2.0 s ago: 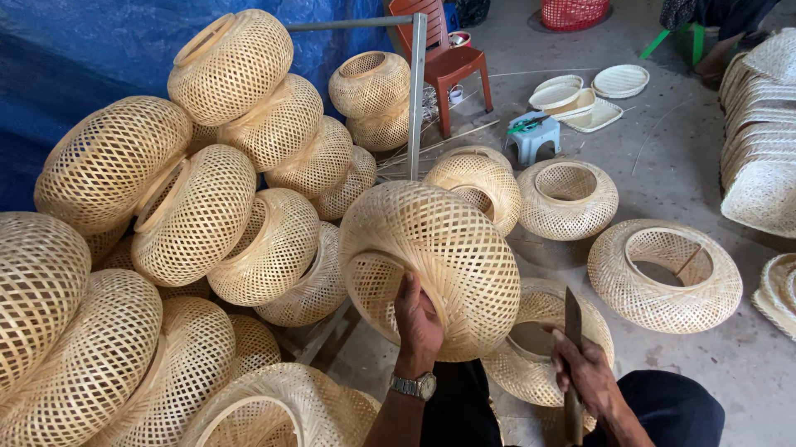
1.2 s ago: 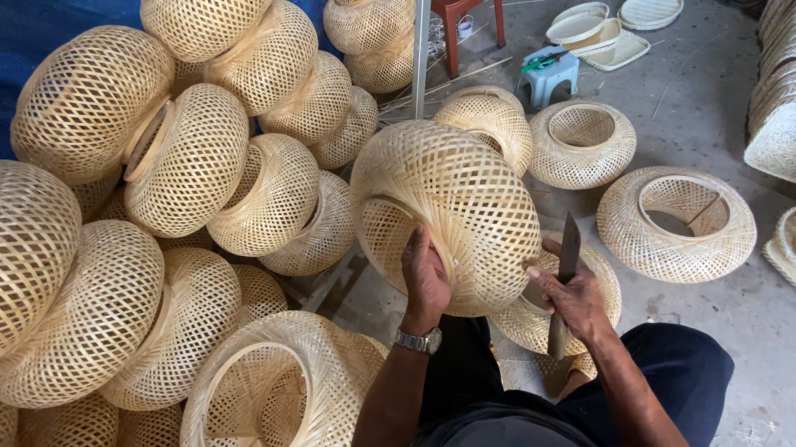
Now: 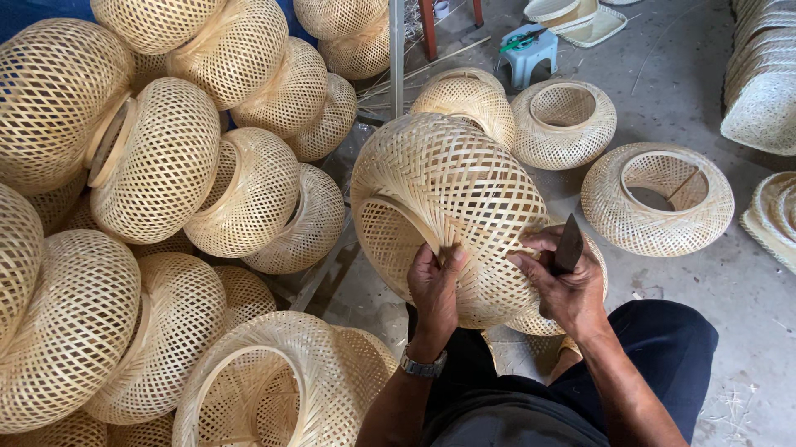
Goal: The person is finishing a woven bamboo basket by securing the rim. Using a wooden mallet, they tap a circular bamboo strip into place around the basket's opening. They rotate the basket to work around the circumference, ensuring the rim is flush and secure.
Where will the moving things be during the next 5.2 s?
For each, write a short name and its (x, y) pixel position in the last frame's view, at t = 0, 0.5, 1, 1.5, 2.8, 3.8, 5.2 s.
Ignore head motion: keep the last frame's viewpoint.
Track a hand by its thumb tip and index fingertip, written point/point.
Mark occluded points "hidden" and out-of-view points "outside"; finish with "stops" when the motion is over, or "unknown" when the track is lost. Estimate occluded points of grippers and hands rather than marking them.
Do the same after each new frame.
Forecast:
round woven bamboo basket: (450, 220) (461, 203) (478, 201) (473, 200) (479, 216) (522, 236) (505, 238)
knife with wooden handle: (563, 261) (610, 286) (598, 308) (588, 315) (615, 322) (638, 324) (686, 318)
left hand: (459, 250)/(454, 232) (438, 197)/(438, 183) (421, 196)/(435, 181) (412, 207)/(425, 186) (443, 238)/(447, 215) (469, 241)/(479, 224) (491, 236)/(485, 231)
right hand: (516, 263)/(521, 247) (581, 265)/(582, 250) (567, 293)/(562, 279) (559, 300)/(550, 288) (598, 301)/(596, 272) (591, 310)/(614, 249) (653, 272)/(674, 235)

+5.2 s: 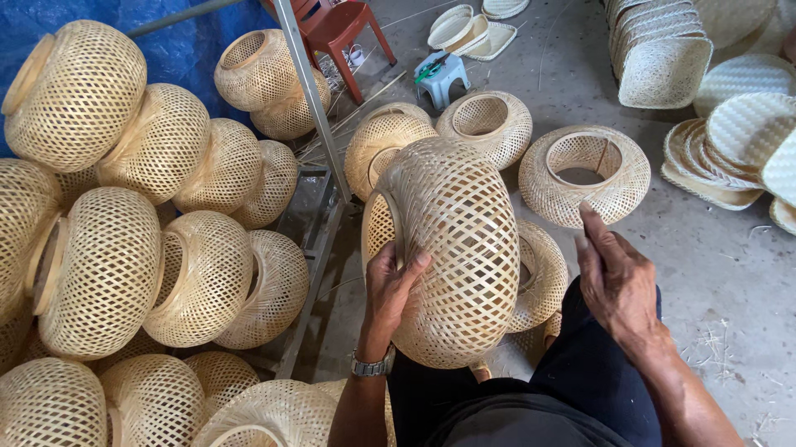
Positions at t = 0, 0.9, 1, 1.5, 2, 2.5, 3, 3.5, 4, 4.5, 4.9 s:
round woven bamboo basket: (442, 252) (424, 247) (424, 244) (416, 237) (404, 235) (385, 235) (386, 240) (391, 240) (384, 229) (371, 233) (369, 240)
knife with wooden handle: (609, 279) (554, 305) (550, 314) (586, 309) (540, 305) (558, 304) (538, 305) (532, 353) (553, 307) (543, 299) (518, 310)
left hand: (426, 254)/(423, 250) (432, 257)/(424, 251) (436, 256)/(427, 252) (423, 250)/(415, 244) (434, 255)/(419, 246) (434, 259)/(417, 253) (438, 259)/(419, 248) (416, 248)/(405, 240) (431, 243)/(418, 237) (433, 250)/(414, 237) (424, 249)/(409, 243)
right hand: (572, 246)/(576, 209) (516, 290)/(504, 263) (509, 299)/(493, 258) (552, 288)/(564, 239) (500, 299)/(493, 238) (499, 287)/(491, 226) (490, 291)/(474, 246) (497, 345)/(480, 306) (497, 295)/(492, 235) (474, 286)/(459, 236) (468, 295)/(448, 256)

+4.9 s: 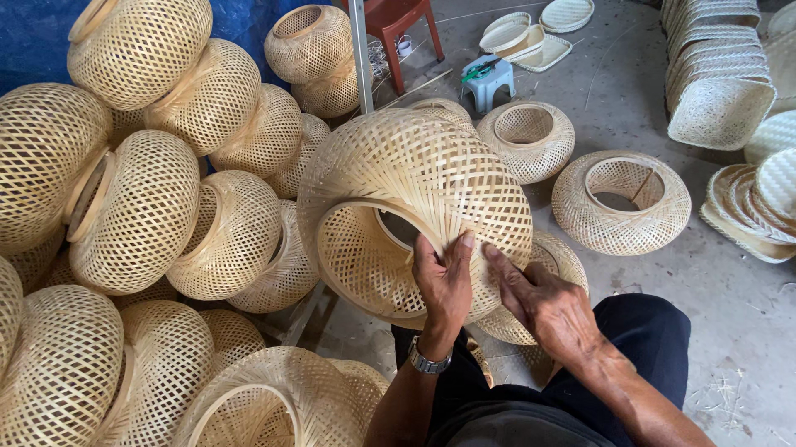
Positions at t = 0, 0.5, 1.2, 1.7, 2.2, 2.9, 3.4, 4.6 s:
round woven bamboo basket: (415, 219) (423, 219) (428, 213) (405, 205) (404, 206) (395, 203) (407, 209) (445, 213)
knife with wooden handle: (553, 310) (570, 392) (589, 312) (586, 309) (588, 311) (590, 312) (575, 305) (663, 364)
left hand: (469, 236)/(453, 228) (458, 228)/(447, 221) (469, 232)/(456, 224) (474, 237)/(449, 215) (474, 237)/(453, 217) (477, 238)/(453, 214) (470, 235)/(453, 220) (451, 228)/(442, 222)
right hand: (503, 289)/(492, 247) (513, 382)/(487, 345) (520, 293)/(527, 233) (507, 284)/(521, 222) (513, 287)/(521, 225) (508, 286)/(514, 224) (516, 282)/(516, 229) (662, 305)/(645, 306)

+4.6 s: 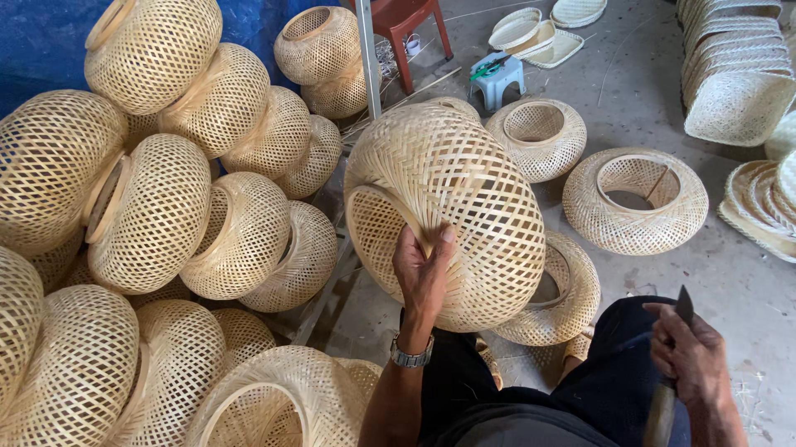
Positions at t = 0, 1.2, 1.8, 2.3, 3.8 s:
round woven bamboo basket: (444, 217) (433, 229) (430, 225) (426, 228) (424, 219)
knife with wooden handle: (669, 370) (559, 270) (546, 275) (566, 255) (531, 279)
left hand: (450, 232)/(441, 226) (476, 243)/(464, 238) (476, 244)/(455, 237) (449, 251)/(437, 238) (436, 278)/(419, 247)
right hand: (667, 310)/(650, 310) (501, 292)/(492, 252) (495, 289)/(487, 255) (513, 269)/(512, 232) (489, 279)/(497, 249)

